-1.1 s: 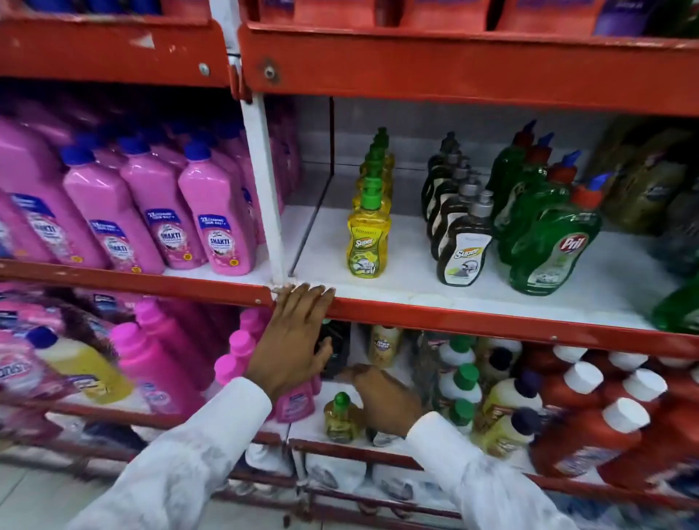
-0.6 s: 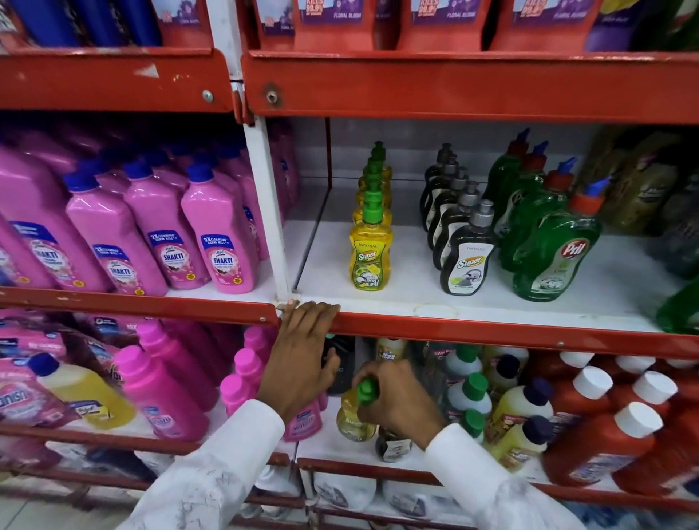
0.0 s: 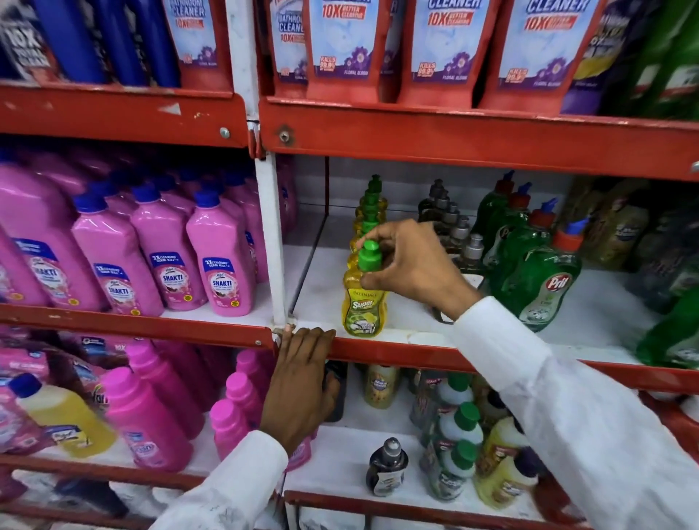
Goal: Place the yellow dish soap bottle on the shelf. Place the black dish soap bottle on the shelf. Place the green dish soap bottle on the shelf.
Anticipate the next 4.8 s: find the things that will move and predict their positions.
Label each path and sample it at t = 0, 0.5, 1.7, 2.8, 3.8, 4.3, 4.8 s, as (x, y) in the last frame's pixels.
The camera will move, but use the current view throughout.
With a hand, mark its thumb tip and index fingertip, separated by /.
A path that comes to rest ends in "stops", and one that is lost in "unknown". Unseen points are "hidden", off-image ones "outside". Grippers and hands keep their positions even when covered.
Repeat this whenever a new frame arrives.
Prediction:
black dish soap bottle with grey cap: (387, 470) (387, 470) (488, 350) (476, 303) stops
green Pril dish soap bottle: (674, 331) (674, 331) (674, 331) (674, 331) (531, 300) stops
left hand: (330, 377)/(332, 333) (337, 385)/(333, 332) (385, 392)/(374, 341) (460, 395)/(439, 352) (451, 403)/(436, 352) (512, 377)/(520, 352) (539, 344)/(521, 316)
right hand: (358, 285)/(359, 251) (371, 290)/(366, 245) (485, 348)/(485, 305) (600, 329)/(635, 307) (540, 305)/(592, 284) (566, 345)/(583, 304) (564, 345)/(565, 318)

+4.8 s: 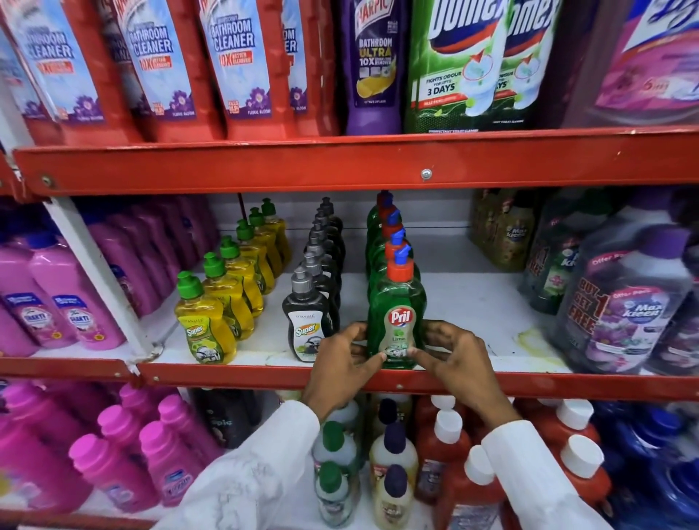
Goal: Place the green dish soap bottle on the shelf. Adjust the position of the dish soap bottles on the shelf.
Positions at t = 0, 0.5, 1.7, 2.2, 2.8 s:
left hand: (382, 355)/(373, 328) (382, 356)/(374, 324) (298, 352)/(298, 328) (253, 341)/(253, 319) (190, 353)/(197, 328)
right hand: (407, 355)/(414, 327) (406, 353)/(418, 321) (324, 347)/(329, 333) (329, 354)/(331, 339) (226, 349)/(238, 328)

